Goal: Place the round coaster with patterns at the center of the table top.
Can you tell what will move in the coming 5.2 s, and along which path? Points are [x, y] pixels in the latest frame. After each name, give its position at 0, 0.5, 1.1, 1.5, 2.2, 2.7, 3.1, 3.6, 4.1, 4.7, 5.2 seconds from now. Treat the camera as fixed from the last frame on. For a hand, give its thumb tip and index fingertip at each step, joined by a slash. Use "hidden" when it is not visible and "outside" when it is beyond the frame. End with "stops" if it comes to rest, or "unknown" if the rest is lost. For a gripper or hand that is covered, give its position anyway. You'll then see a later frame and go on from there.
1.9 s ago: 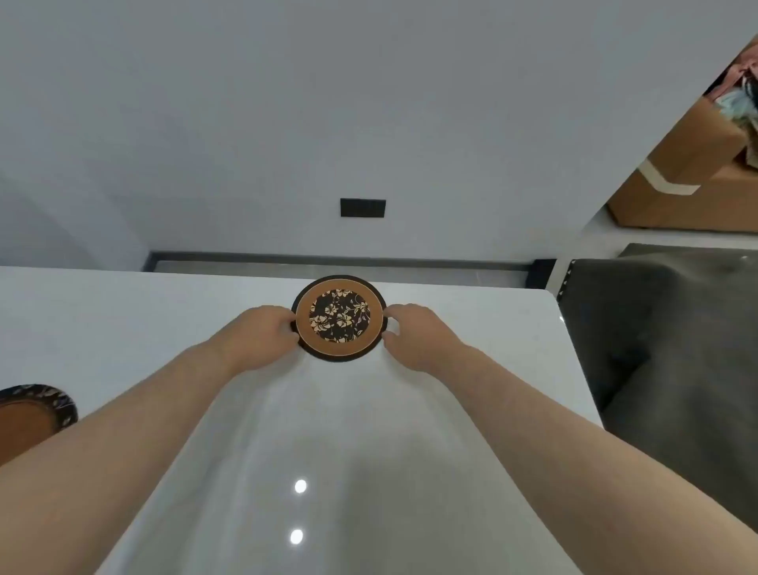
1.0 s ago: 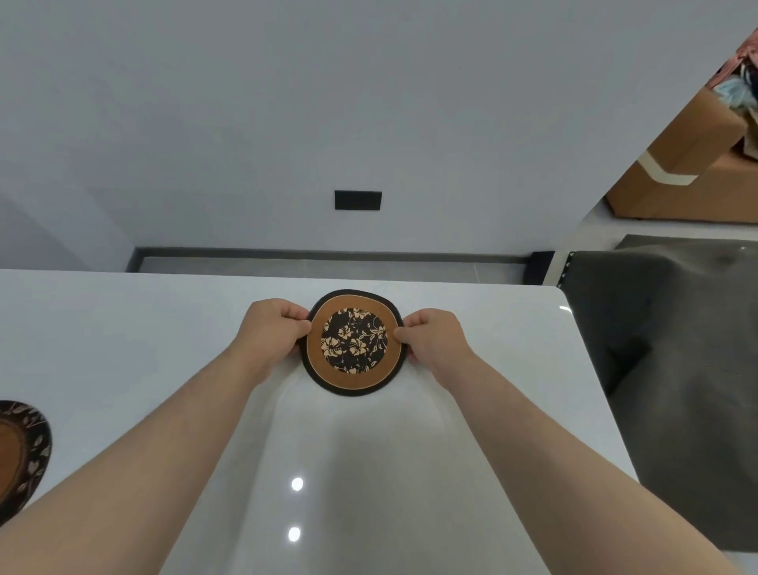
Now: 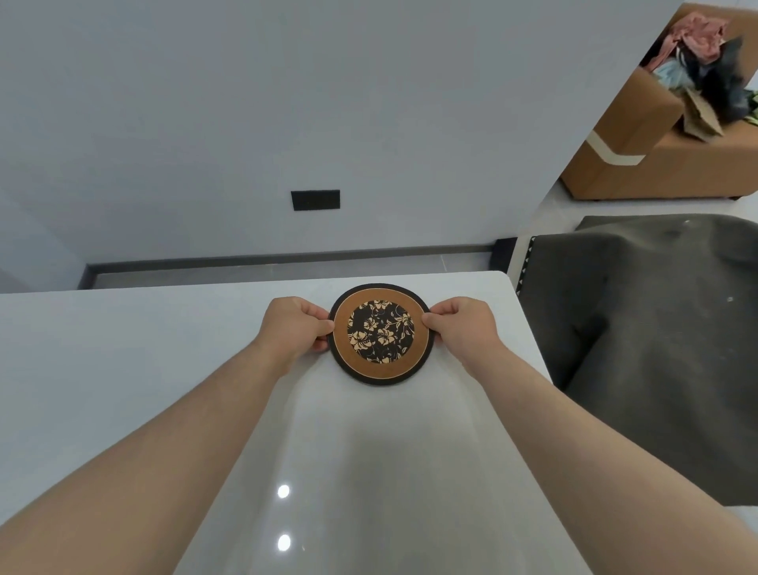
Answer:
left hand: [329, 327]/[325, 323] [334, 331]/[318, 320] [346, 378]/[329, 306] [346, 372]/[329, 305] [342, 369]/[325, 303] [347, 371]/[319, 299] [347, 376]/[330, 309] [347, 379]/[329, 307] [347, 380]/[331, 306] [308, 387]/[289, 383] [277, 448]/[273, 417]
right hand: [421, 317]/[428, 316] [418, 328]/[424, 322] [405, 374]/[418, 305] [405, 371]/[418, 305] [404, 364]/[413, 301] [394, 363]/[408, 301] [406, 374]/[415, 303] [404, 378]/[410, 306] [404, 371]/[408, 306] [432, 365]/[429, 341] [440, 408]/[431, 391]

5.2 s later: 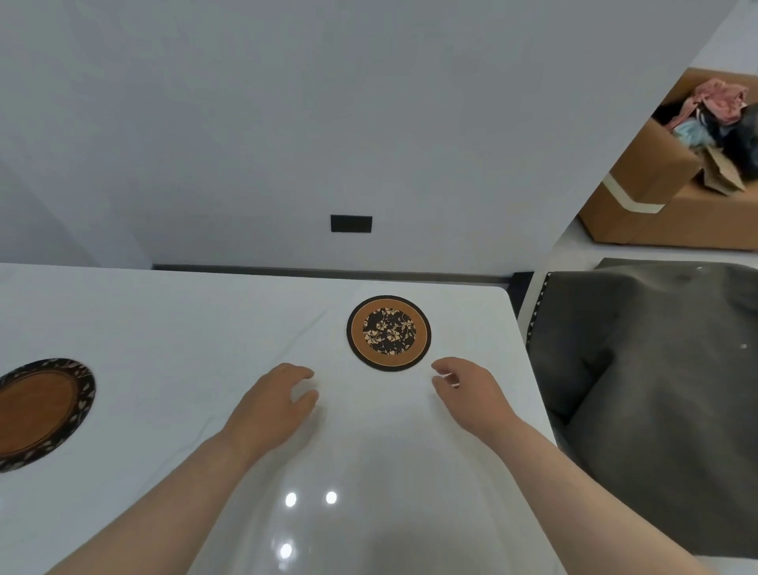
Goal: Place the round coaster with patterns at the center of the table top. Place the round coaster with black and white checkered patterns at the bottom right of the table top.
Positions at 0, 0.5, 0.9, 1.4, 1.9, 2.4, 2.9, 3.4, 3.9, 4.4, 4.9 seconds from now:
left hand: [313, 388]/[312, 369] [303, 460]/[303, 420] outside/[301, 510] outside outside outside outside outside outside outside outside
right hand: [436, 377]/[431, 366] [431, 433]/[428, 405] outside/[489, 515] outside outside outside outside outside outside outside outside

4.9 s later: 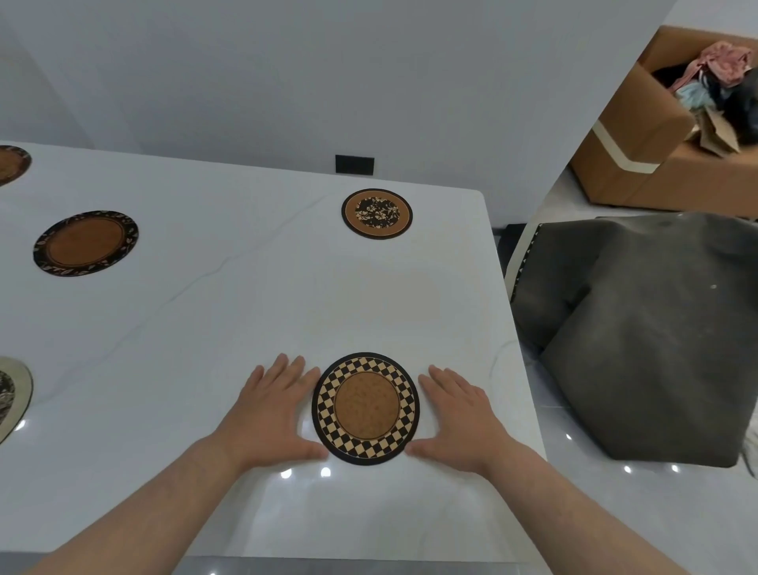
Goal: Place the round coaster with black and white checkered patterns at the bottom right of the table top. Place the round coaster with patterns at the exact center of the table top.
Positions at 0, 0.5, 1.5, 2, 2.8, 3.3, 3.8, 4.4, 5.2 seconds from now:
left hand: [329, 449]/[317, 363] [335, 444]/[323, 363] [333, 442]/[323, 365] [336, 441]/[325, 362] [302, 427]/[296, 375] [165, 423]/[161, 367] outside outside outside
right hand: [404, 442]/[420, 371] [405, 434]/[418, 372] [405, 437]/[419, 370] [404, 440]/[417, 368] [418, 419]/[416, 380] [377, 363]/[372, 314] [199, 371]/[213, 317] [19, 323]/[49, 271] [54, 228]/[83, 199]

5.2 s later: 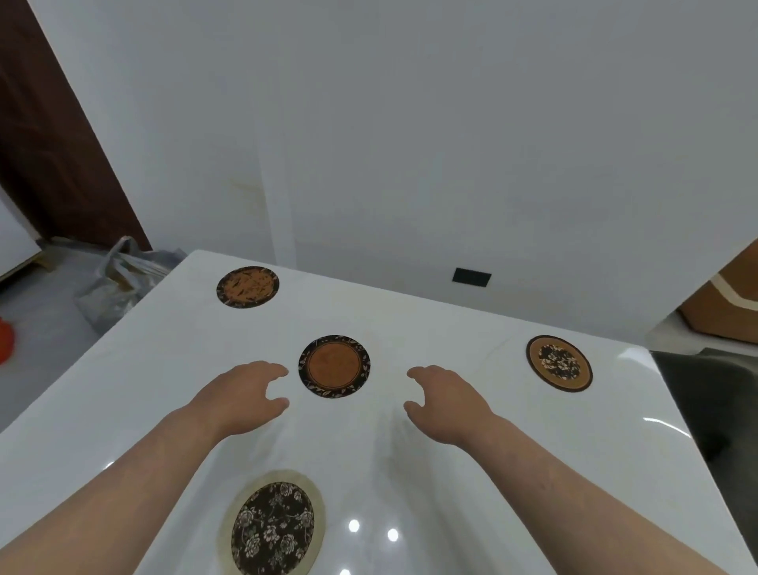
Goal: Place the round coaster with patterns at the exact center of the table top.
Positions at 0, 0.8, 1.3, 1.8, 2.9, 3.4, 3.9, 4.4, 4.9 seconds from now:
brown coaster with leaf-patterned rim: [334, 365] [334, 365] [333, 366] [345, 366] [398, 342] [397, 341] [397, 339] stops
left hand: [288, 396]/[286, 363] [276, 373]/[289, 336] [303, 365]/[291, 363] [312, 360]/[319, 350] [367, 332]/[372, 324] [372, 357]/[368, 318] [377, 350]/[371, 316] [378, 347]/[371, 316] [378, 343]/[374, 317]
right hand: [408, 398]/[410, 368] [369, 389]/[384, 366] [361, 377]/[372, 379] [376, 373]/[379, 366] [434, 347]/[431, 342] [412, 362]/[437, 334] [415, 358]/[434, 333] stops

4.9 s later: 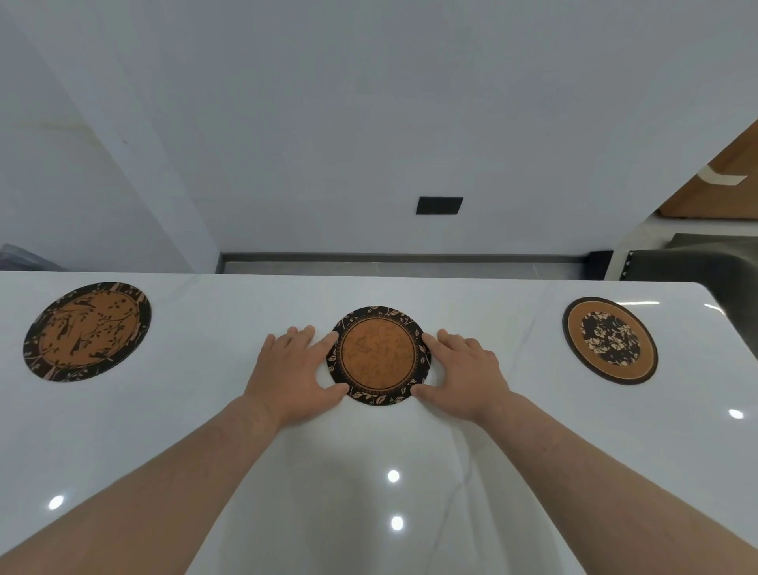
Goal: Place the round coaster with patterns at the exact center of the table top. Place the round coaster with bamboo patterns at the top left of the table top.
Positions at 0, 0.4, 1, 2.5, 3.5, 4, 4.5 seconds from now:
left hand: [346, 382]/[331, 329] [352, 384]/[333, 331] [292, 377]/[296, 352] outside outside [17, 349]/[41, 327] [24, 334]/[41, 317]
right hand: [412, 384]/[424, 330] [410, 385]/[422, 331] [434, 369]/[426, 341] outside [68, 395]/[96, 355] [101, 355]/[131, 334] [108, 350]/[117, 345]

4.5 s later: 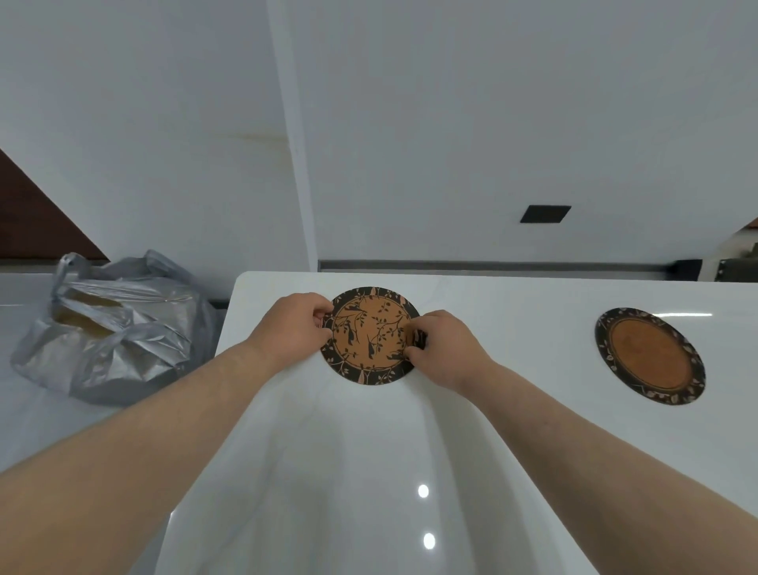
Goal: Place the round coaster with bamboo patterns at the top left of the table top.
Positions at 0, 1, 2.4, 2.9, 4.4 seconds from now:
bamboo-patterned round coaster: [371, 336] [346, 366] [366, 357] stops
left hand: [326, 331]/[336, 315] [301, 346]/[302, 346] [336, 395]/[317, 321] [337, 393]/[318, 321] [326, 390]/[307, 342]
right hand: [413, 347]/[411, 343] [392, 338]/[394, 338] [398, 391]/[413, 325] [398, 389]/[410, 328] [413, 377]/[417, 353]

